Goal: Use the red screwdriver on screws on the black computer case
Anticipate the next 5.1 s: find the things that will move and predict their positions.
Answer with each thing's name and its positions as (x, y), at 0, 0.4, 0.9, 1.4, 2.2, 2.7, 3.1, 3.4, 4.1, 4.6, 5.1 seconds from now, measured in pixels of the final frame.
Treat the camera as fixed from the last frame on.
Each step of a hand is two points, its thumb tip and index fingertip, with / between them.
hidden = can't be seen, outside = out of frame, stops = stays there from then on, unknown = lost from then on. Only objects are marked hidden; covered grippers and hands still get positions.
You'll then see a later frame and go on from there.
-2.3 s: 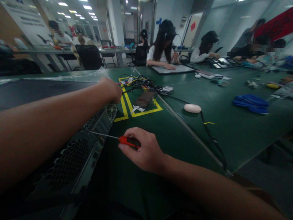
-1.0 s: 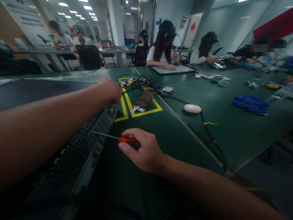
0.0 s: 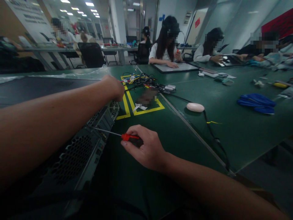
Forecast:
left hand: (117, 99)/(119, 93) (118, 99)/(119, 93) (117, 98)/(119, 93) (124, 102)/(121, 94) (119, 101)/(121, 94) (121, 101)/(121, 93) (119, 101)/(120, 95) (122, 102)/(121, 94) (117, 98)/(118, 94) stops
right hand: (121, 143)/(123, 139) (119, 143)/(122, 138) (121, 143)/(121, 137) (119, 144)/(123, 140) (119, 143)/(123, 140) (118, 144)/(123, 139) (120, 143)/(122, 138) (122, 141)/(121, 139) (119, 143)/(121, 139) (114, 141)/(117, 134) (118, 143)/(118, 137)

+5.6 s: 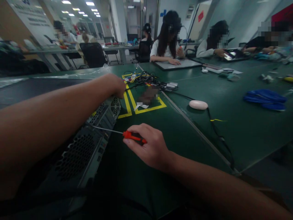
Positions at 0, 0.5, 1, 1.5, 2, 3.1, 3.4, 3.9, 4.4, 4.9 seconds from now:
left hand: (121, 98)/(120, 92) (124, 99)/(122, 92) (123, 99)/(122, 92) (122, 100)/(121, 93) (130, 101)/(125, 92) (121, 99)/(121, 93) (122, 99)/(121, 92) (126, 101)/(122, 94) (124, 100)/(121, 94) (128, 101)/(122, 94)

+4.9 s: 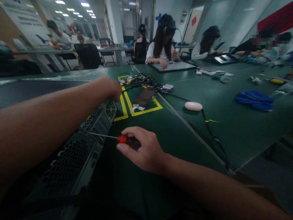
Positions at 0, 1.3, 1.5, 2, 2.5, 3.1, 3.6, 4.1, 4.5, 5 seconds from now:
left hand: (124, 102)/(118, 95) (116, 101)/(117, 97) (117, 102)/(116, 96) (117, 103)/(117, 96) (119, 103)/(117, 96) (118, 102)/(116, 96) stops

